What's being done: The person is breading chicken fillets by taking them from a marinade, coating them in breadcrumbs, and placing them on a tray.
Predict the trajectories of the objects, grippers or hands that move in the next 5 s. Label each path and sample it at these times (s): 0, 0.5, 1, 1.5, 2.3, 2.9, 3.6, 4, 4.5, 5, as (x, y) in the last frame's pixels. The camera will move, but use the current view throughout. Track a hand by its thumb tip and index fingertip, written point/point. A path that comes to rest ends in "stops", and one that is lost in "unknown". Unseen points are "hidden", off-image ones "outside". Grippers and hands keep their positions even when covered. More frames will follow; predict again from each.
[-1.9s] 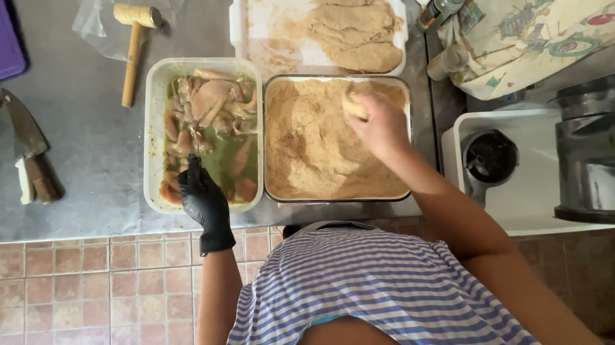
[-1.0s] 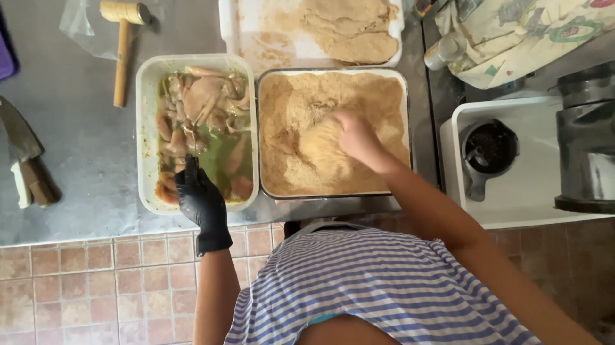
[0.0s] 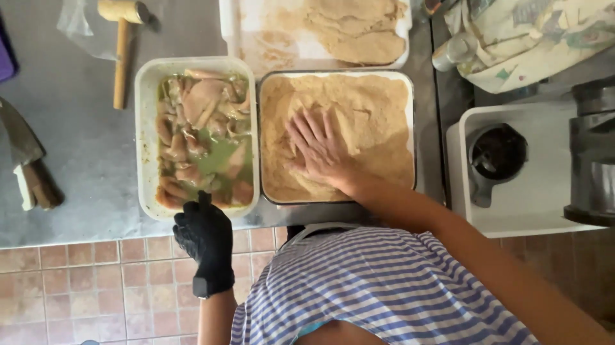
large breaded chicken fillet: (317, 142) (317, 142) (317, 142) (317, 142) (338, 113) (330, 136) stops
small chicken strip: hidden hidden (292, 162) (334, 161) hidden hidden hidden hidden hidden hidden
left hand: (210, 205)/(204, 203) (213, 197)/(186, 178) (295, 166)/(291, 141) (317, 157)/(322, 144) (258, 147)/(255, 129) (287, 153)/(287, 133) (364, 112)/(376, 88) (376, 120)/(383, 88) (389, 142)/(403, 109) (384, 155)/(402, 124)
right hand: (284, 169)/(284, 126) (348, 128)/(347, 110) (360, 158)/(365, 151) (345, 151)/(342, 138) (337, 119)/(335, 104) (362, 147)/(371, 130) (384, 168)/(379, 154) (389, 167)/(384, 155) (397, 168)/(390, 152) (401, 155)/(398, 143)

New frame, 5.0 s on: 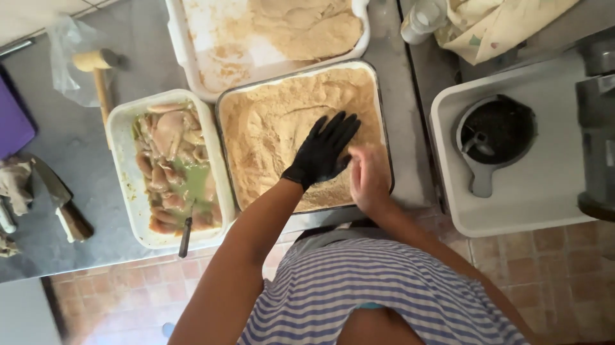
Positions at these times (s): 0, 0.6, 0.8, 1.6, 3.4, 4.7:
large breaded chicken fillet: (303, 137) (301, 147) (283, 147) (232, 178) stops
left hand: (347, 159)/(356, 126) (204, 175)/(179, 158) (189, 187)/(157, 174) (186, 189)/(157, 177) (226, 128)/(238, 120) (158, 211)/(184, 178)
right hand: (355, 162)/(350, 150) (293, 139)/(298, 117) (282, 142)/(284, 124) (333, 133)/(334, 116) (297, 141)/(300, 121) (281, 116)/(290, 96)

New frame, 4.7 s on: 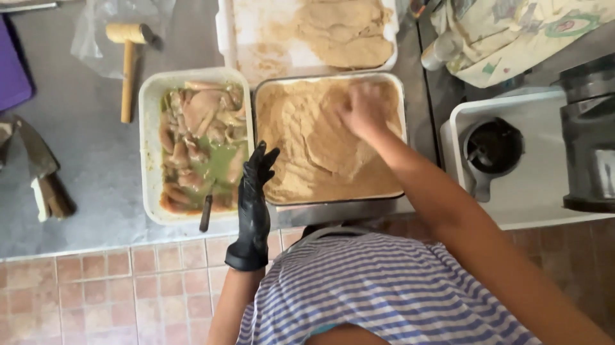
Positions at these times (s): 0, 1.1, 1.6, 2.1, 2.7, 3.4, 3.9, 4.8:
large breaded chicken fillet: (332, 142) (332, 142) (332, 142) (332, 142) (336, 110) (323, 136) stops
left hand: (244, 163)/(263, 140) (241, 177)/(257, 152) (242, 173)/(258, 148) (247, 156)/(263, 132) (183, 168)/(194, 143) (214, 170)/(221, 148) (328, 111)/(325, 96) (369, 152)/(370, 107)
right hand: (328, 112)/(337, 96) (358, 138)/(361, 130) (319, 126)/(318, 100) (300, 148)/(297, 122) (333, 116)/(334, 91) (352, 134)/(358, 128) (347, 126)/(348, 120) (383, 166)/(378, 157)

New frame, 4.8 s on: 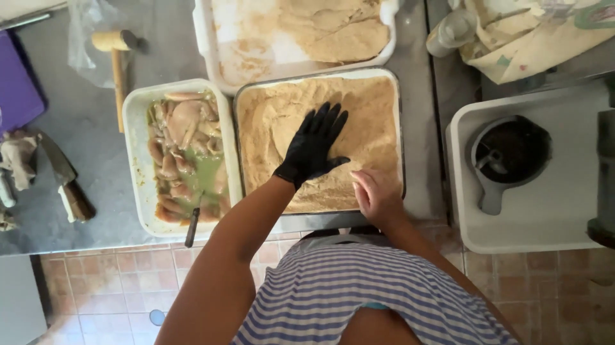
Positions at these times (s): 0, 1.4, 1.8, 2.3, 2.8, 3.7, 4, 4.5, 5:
large breaded chicken fillet: (303, 139) (311, 124) (305, 124) stops
left hand: (347, 160)/(346, 112) (244, 144)/(241, 123) (237, 164)/(224, 141) (243, 172)/(226, 149) (291, 115)/(289, 92) (374, 136)/(380, 101) (377, 139)/(380, 103) (340, 148)/(317, 102) (263, 153)/(237, 131)
right hand: (354, 181)/(349, 171) (314, 125)/(319, 101) (277, 174)/(271, 153) (346, 139)/(352, 132) (303, 122)/(307, 105) (358, 170)/(354, 154) (361, 171)/(356, 155) (354, 152)/(359, 137) (320, 128)/(329, 117)

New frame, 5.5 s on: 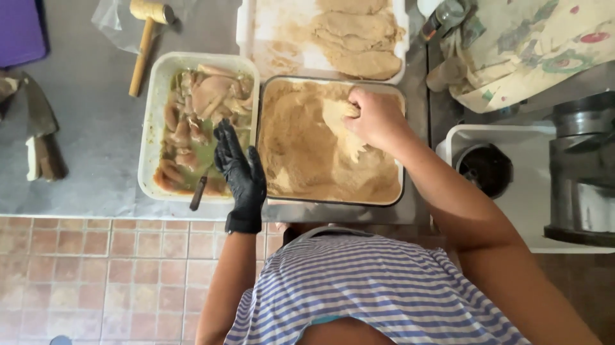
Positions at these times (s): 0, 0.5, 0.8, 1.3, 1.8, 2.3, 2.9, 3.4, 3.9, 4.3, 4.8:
dark-handled metal fork: (200, 187) (200, 187) (200, 187) (200, 187) (200, 187) (200, 187) (200, 187) (200, 187) (200, 187) (197, 179) (194, 169)
large breaded chicken fillet: (344, 125) (327, 39) (283, 31) (285, 47) stops
small chicken strip: hidden hidden hidden hidden hidden (327, 113) (367, 127) (318, 144) (299, 166) stops
left hand: (254, 148)/(227, 124) (209, 154)/(184, 133) (185, 162)/(157, 146) (192, 155)/(162, 136) (186, 165)/(156, 145) (190, 163)/(162, 143) (187, 157)/(160, 135) (178, 159)/(150, 139) (178, 159)/(151, 141) (201, 177)/(186, 174) (185, 180)/(183, 179)
right hand: (345, 119)/(351, 105) (330, 26)/(336, 24) (302, 27)/(307, 28) (285, 125)/(285, 106) (314, 140)/(309, 125) (337, 118)/(338, 98) (368, 115)/(377, 111) (313, 162)/(330, 136) (355, 148)/(356, 132) (315, 133)/(328, 107) (300, 147)/(311, 118)

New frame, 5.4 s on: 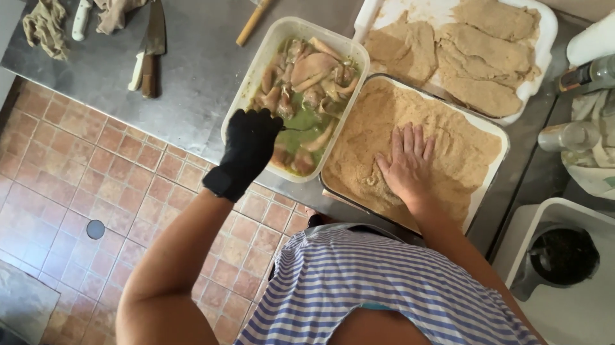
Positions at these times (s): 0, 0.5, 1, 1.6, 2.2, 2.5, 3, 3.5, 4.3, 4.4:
dark-handled metal fork: (286, 129) hidden hidden (274, 111) (314, 110) (304, 116) (285, 101) (294, 95) (309, 86) (304, 82)
narrow raw chicken piece: (320, 138) (320, 131) (312, 118) (302, 102) (316, 100) (313, 102) hidden hidden hidden hidden
broad raw chicken fillet: (313, 70) (313, 70) (313, 70) (313, 70) (313, 70) (313, 70) (314, 83) (322, 71) (335, 73) (332, 68)
left hand: (281, 127)/(279, 128) (294, 140)/(295, 142) (298, 129)/(298, 133) (268, 120)/(268, 114) (302, 113)/(302, 112) (299, 120)/(299, 115) (284, 110)/(281, 102) (309, 92)/(311, 86) (305, 93)/(304, 89) (298, 93)/(297, 87)
right hand: (375, 156)/(396, 129) (375, 156)/(395, 130) (376, 156)/(395, 130) (378, 154)/(401, 127) (367, 161)/(388, 133) (368, 157)/(388, 131) (365, 157)/(381, 131) stops

